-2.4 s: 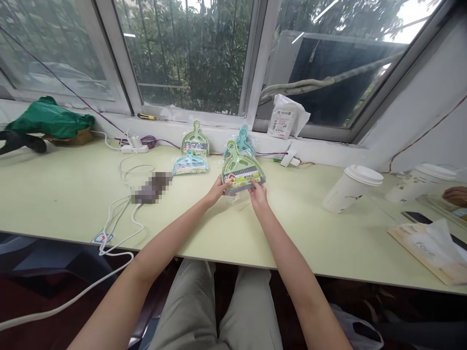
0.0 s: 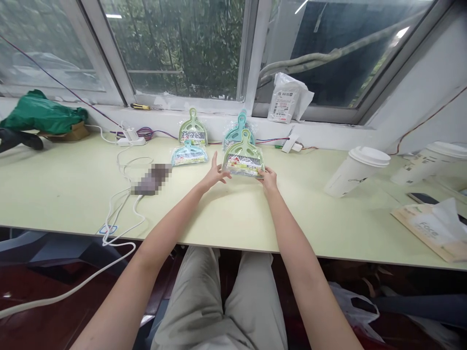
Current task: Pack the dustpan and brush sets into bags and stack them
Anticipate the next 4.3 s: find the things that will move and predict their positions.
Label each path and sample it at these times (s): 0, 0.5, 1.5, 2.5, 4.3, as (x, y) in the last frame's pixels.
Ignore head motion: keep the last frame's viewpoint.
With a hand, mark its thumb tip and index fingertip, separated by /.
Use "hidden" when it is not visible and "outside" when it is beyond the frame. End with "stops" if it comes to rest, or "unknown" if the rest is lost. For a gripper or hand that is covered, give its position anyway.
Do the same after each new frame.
green dustpan and brush set in clear bag: (244, 159) (239, 155) (238, 140) stops
light blue dustpan: (189, 155) (189, 155) (189, 155) (189, 155) (226, 175)
light blue hand brush: (189, 153) (189, 153) (189, 153) (189, 153) (225, 173)
colourful label card: (189, 159) (189, 159) (189, 159) (189, 159) (232, 185)
left hand: (233, 172)/(228, 156) (224, 166)/(226, 166) (225, 148)/(224, 148) (222, 146)/(222, 150) (219, 167)/(215, 168)
right hand: (257, 169)/(260, 166) (253, 167)/(258, 166) (248, 148)/(256, 138) (255, 146)/(258, 145) (243, 172)/(236, 169)

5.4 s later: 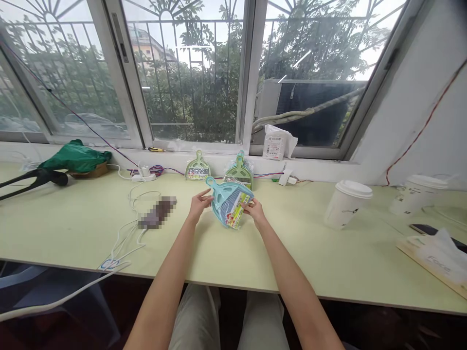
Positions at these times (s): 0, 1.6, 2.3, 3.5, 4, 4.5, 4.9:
light blue dustpan: (230, 203) (231, 200) (223, 194) (253, 221) (251, 218) (246, 218) (241, 210)
light blue hand brush: (228, 201) (230, 200) (253, 200) (247, 224) (247, 219) (243, 217) (241, 209)
colourful label card: (237, 210) (283, 205) (280, 214) stops
left hand: (216, 199)/(213, 193) (215, 193)/(221, 196) (206, 192)/(209, 190) (232, 213)/(233, 220) (224, 211)/(233, 203) (230, 215)/(235, 218) (237, 205)/(238, 199)
right hand: (240, 202)/(245, 200) (289, 199)/(274, 205) (257, 193)/(250, 193) (242, 212)/(244, 211) (241, 211)/(243, 210) (237, 216)/(237, 214) (241, 200)/(240, 198)

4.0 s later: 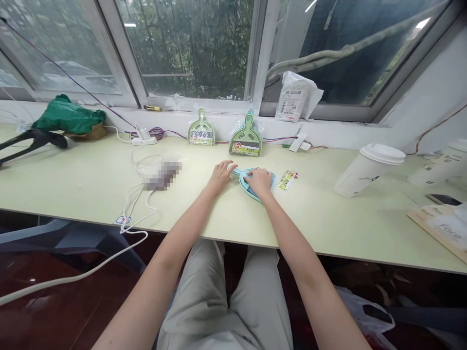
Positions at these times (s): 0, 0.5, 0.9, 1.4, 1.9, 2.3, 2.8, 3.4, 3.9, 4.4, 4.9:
light blue dustpan: (255, 184) (250, 184) (246, 175) (218, 163) (216, 162) (221, 163) (239, 166) (237, 163) (244, 162) (247, 163) (250, 163)
light blue hand brush: (251, 185) (248, 183) (246, 174) (218, 163) (216, 162) (221, 163) (237, 163) (236, 160) (242, 159) (244, 160) (249, 160)
colourful label card: (287, 180) (287, 180) (287, 180) (263, 175) (245, 182) (253, 172) (244, 171) (241, 171) (248, 168) (250, 168) (254, 168)
clear plastic bag: hidden hidden hidden hidden hidden hidden hidden hidden (170, 168) (194, 170) (215, 167)
left hand: (228, 176)/(238, 168) (234, 180)/(239, 183) (242, 170)/(243, 164) (212, 161)/(210, 158) (213, 167)/(207, 158) (216, 163)/(211, 157) (239, 173)/(234, 162) (232, 167)/(231, 159) (196, 165)/(188, 153) (209, 173)/(215, 172) (223, 177)/(227, 173)
right hand: (246, 176)/(248, 175) (241, 181)/(242, 179) (247, 165)/(246, 163) (266, 179)/(257, 177) (244, 176)/(244, 172) (254, 165)/(255, 164) (239, 171)/(252, 167) (243, 169)/(248, 165) (250, 169)/(255, 163) (252, 168)/(257, 165) (256, 168)/(261, 165)

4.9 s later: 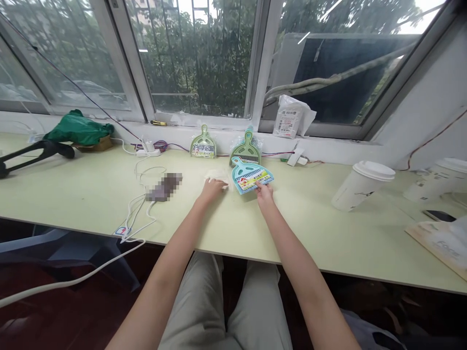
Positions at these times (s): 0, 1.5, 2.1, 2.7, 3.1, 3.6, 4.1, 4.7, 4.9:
light blue dustpan: (250, 176) (243, 177) (239, 177) (243, 175) (242, 173) (243, 170) stops
light blue hand brush: (249, 173) (241, 174) (237, 174) (240, 172) (240, 170) (240, 167) (244, 164) stops
clear plastic bag: (216, 179) (213, 159) (210, 157) (211, 158) (223, 165) (235, 158) (242, 161) (243, 168) (246, 169)
left hand: (224, 189)/(227, 185) (213, 178)/(219, 167) (204, 169)/(205, 171) (219, 174)/(212, 164) (225, 175)/(229, 173) (233, 178)/(239, 177) (238, 178)/(245, 177) (237, 175)/(241, 172) (241, 179)/(240, 175)
right hand: (255, 181)/(261, 178) (249, 181)/(252, 178) (246, 180)/(249, 177) (250, 180)/(253, 176) (248, 179)/(251, 175) (249, 175)/(251, 174) (251, 174)/(254, 172) stops

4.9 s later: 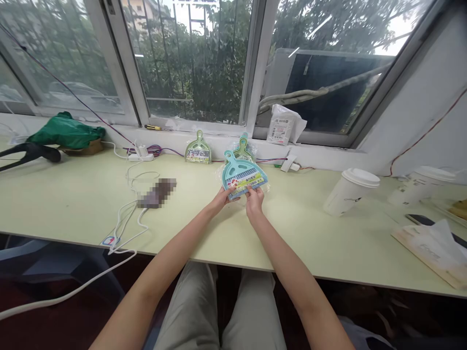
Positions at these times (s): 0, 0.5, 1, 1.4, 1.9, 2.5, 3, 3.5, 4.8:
light blue dustpan: (242, 176) (237, 172) (221, 173) (228, 182) (236, 186) (240, 173) (239, 161) (240, 161) (235, 163)
light blue hand brush: (239, 173) (236, 169) (219, 170) (227, 179) (235, 183) (240, 170) (239, 158) (241, 159) (235, 161)
colourful label card: (245, 182) (240, 181) (223, 180) (229, 189) (236, 194) (239, 182) (237, 169) stops
clear plastic bag: (241, 176) (238, 174) (223, 176) (228, 183) (236, 186) (240, 173) (239, 161) (240, 161) (235, 163)
left hand: (236, 186)/(235, 182) (231, 185)/(230, 181) (214, 181)/(212, 175) (220, 189)/(223, 187) (228, 189)/(228, 189) (226, 180)/(223, 180) (228, 166)/(222, 160) (230, 169)/(220, 159) (224, 194)/(224, 186)
right hand: (247, 184)/(250, 181) (240, 186)/(243, 182) (243, 195)/(244, 176) (247, 187)/(243, 185) (249, 189)/(249, 185) (253, 181)/(254, 178) (249, 168)/(256, 158) (250, 167)/(260, 158) unknown

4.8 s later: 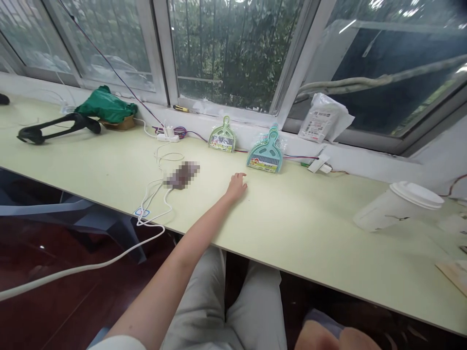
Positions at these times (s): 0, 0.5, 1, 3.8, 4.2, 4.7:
green dustpan and brush set: (223, 137) (223, 137) (223, 137) (239, 166) (243, 163) (259, 173)
left hand: (245, 184)/(246, 176) (247, 185)/(249, 178) (241, 177)/(243, 172) (237, 174)/(237, 167) (241, 174)/(240, 167) (245, 180)/(252, 171)

